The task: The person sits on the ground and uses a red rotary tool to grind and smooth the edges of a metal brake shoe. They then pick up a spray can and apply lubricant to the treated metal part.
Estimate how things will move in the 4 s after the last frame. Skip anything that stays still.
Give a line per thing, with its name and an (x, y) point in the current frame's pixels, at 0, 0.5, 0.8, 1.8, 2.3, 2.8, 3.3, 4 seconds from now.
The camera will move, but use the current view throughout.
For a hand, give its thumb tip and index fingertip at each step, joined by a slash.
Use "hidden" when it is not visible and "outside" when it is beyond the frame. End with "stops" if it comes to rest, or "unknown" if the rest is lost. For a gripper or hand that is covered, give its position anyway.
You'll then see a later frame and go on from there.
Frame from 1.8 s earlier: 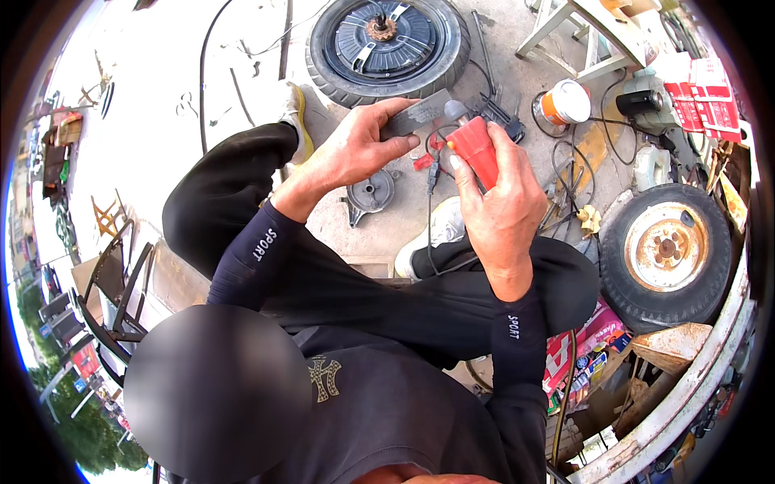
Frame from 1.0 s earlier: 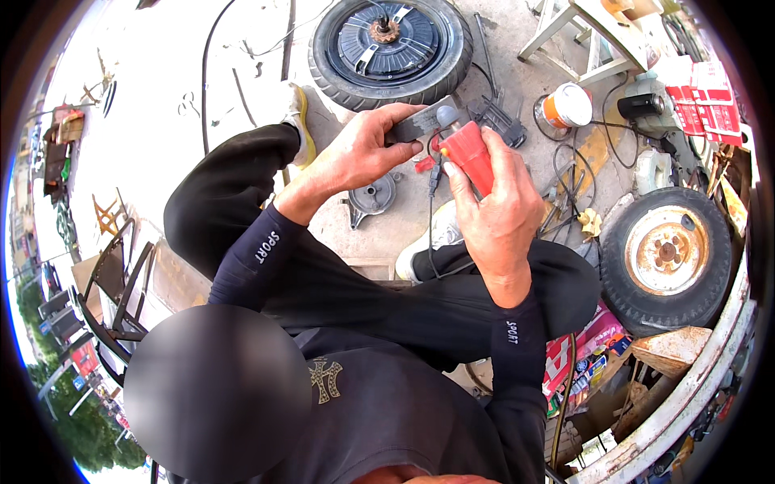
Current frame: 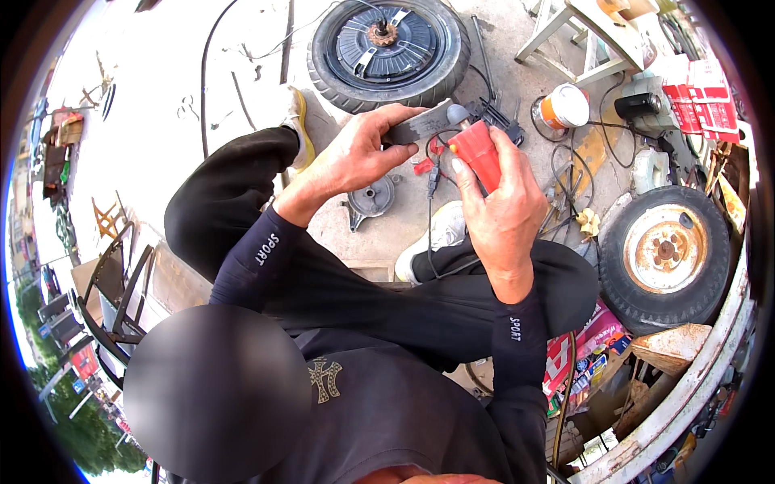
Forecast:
curved metal brake shoe: (419, 123) (421, 122) (420, 126) (419, 121) (417, 124) (417, 128) (417, 118) (397, 97)
red rotary tool: (477, 152) (486, 153) (485, 154) (461, 161) (462, 157) (473, 156) (485, 153) (500, 151)
left hand: (418, 147)/(428, 112) (411, 145)/(428, 114) (394, 148)/(424, 122) (412, 148)/(423, 113) (412, 146)/(425, 111) (405, 147)/(424, 114) (404, 145)/(420, 112) (380, 96)/(426, 97)
right hand: (456, 164)/(491, 127) (464, 163)/(500, 128) (466, 162)/(502, 128) (446, 171)/(480, 132) (447, 166)/(481, 127) (449, 166)/(486, 129) (459, 163)/(498, 128) (476, 153)/(484, 129)

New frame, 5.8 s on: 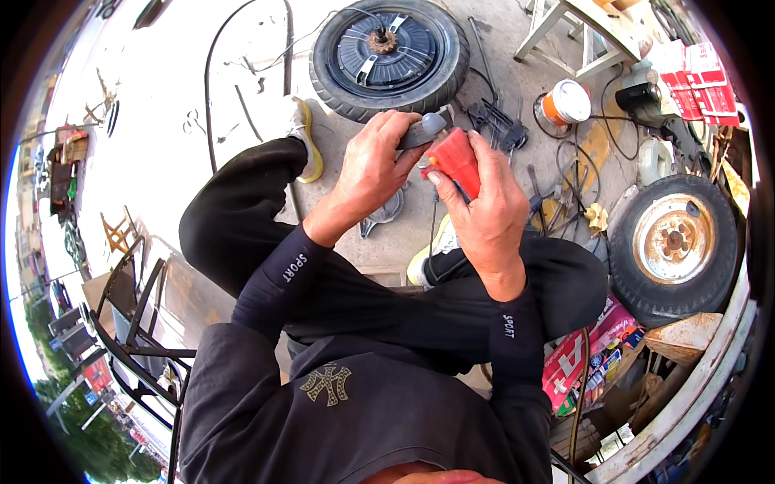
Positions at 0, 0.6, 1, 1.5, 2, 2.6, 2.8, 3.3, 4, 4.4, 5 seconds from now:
red rotary tool: (457, 161) (475, 150) (461, 157) (468, 153) (471, 153) (455, 164) (466, 156) (463, 160) (472, 154) stops

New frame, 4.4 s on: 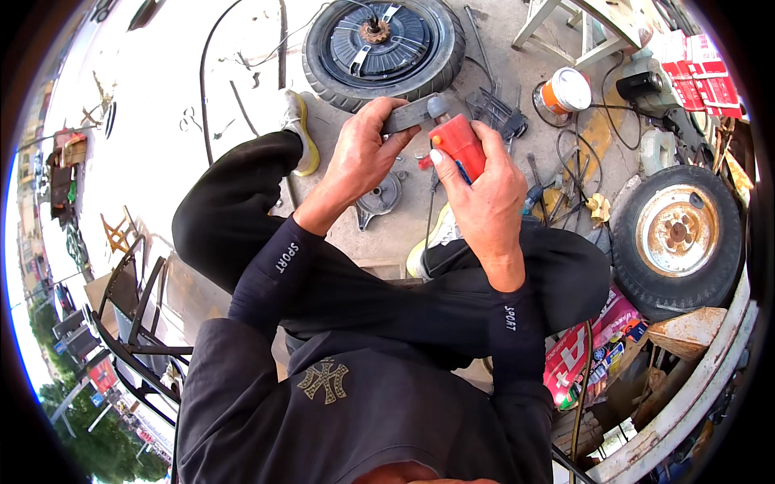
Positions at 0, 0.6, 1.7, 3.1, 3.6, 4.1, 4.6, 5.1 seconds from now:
curved metal brake shoe: (411, 114) (408, 115) (407, 114) (411, 123) (411, 114) (410, 118) (410, 128) (407, 130)
red rotary tool: (459, 146) (463, 147) (452, 151) (458, 150) (473, 142) (463, 145) (452, 151) (441, 156)

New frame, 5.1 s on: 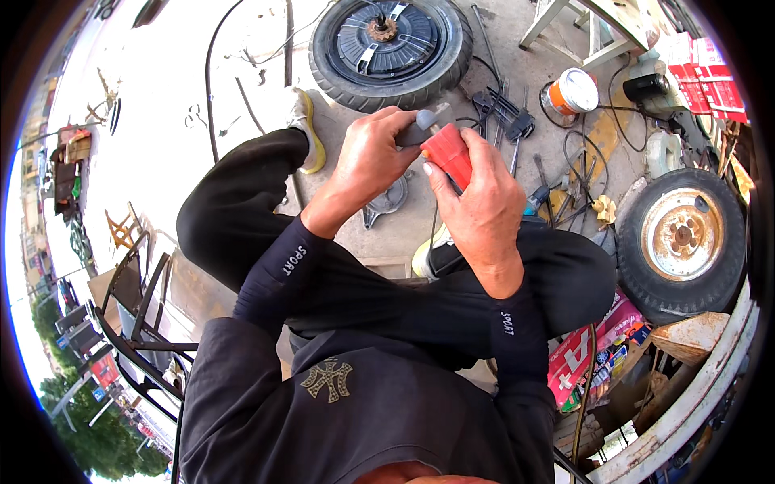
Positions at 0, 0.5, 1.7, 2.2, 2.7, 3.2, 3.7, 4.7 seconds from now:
curved metal brake shoe: (415, 128) (419, 124) (423, 123) (399, 99) (370, 86) (390, 92) (367, 84) (246, 53)
red rotary tool: (449, 155) (447, 162) (483, 144) (523, 140) (512, 141) (529, 129) hidden (535, 127)
left hand: (424, 146)/(420, 111) (421, 141)/(417, 112) (419, 141)/(418, 112) (397, 120)/(406, 104) (348, 80)/(407, 92) (379, 79)/(415, 87) (356, 90)/(381, 94) (236, 63)/(250, 68)
right hand: (437, 164)/(470, 127) (435, 167)/(469, 131) (463, 154)/(497, 128) (501, 150)/(539, 128) (496, 152)/(534, 128) (512, 139)/(552, 114) unknown

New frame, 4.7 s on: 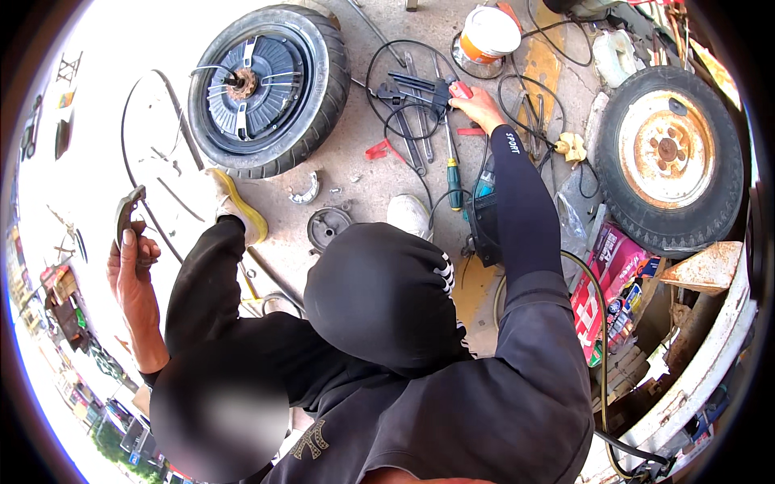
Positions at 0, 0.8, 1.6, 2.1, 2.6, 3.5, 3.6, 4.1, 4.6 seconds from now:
curved metal brake shoe: (126, 214) (149, 196) (157, 166) (201, 166) (166, 158) (159, 159) (164, 160) (189, 202) (290, 185)
red rotary tool: (460, 93) (396, 150) (616, 217) (544, 302) (556, 279) (538, 270) stops
black plastic box: (484, 230) (484, 230) (484, 230) (484, 230) (484, 230) (488, 229) (510, 268) hidden hidden
left hand: (124, 233)/(139, 221) (159, 215)/(162, 201) (166, 181)/(171, 171) (207, 182)/(201, 170) (171, 167)/(167, 172) (167, 170)/(165, 170) (173, 171)/(170, 169) (208, 216)/(202, 212) (302, 184)/(294, 187)
right hand: (451, 101)/(464, 97) (401, 154)/(397, 144) (604, 206)/(622, 178) (529, 296)/(554, 287) (548, 275)/(560, 276) (480, 256)/(516, 222) (497, 291)/(539, 265) (494, 310)/(498, 326) (490, 245)/(486, 238)

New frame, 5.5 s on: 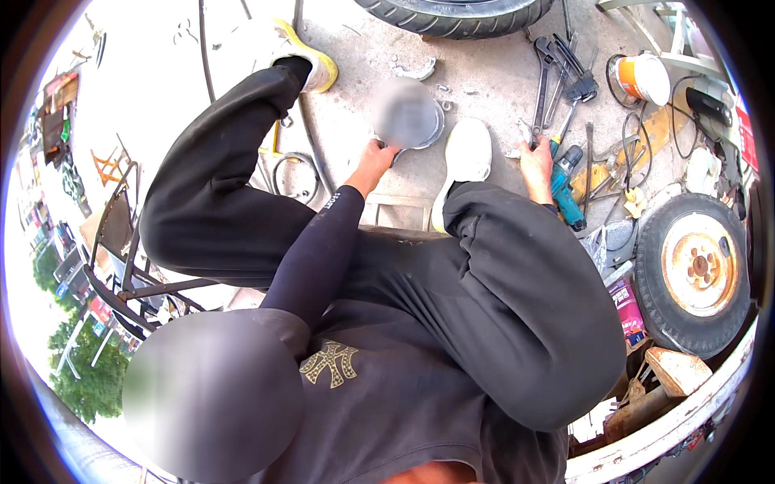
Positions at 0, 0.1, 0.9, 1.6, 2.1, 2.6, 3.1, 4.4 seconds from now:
curved metal brake shoe: (528, 136) (524, 148) hidden hidden (533, 150) (533, 150) (533, 150) hidden
round metal brake backing plate: (412, 121) (412, 119) (551, 352) (510, 159) outside outside outside outside
blue and yellow spray can: (528, 307) (528, 307) (528, 307) (528, 307) (528, 307) (528, 307) (522, 290) hidden
left hand: (399, 137)/(391, 144) (400, 133)/(398, 141) (441, 282)/(455, 203) (457, 136)/(426, 143) outside outside outside/(364, 3) outside

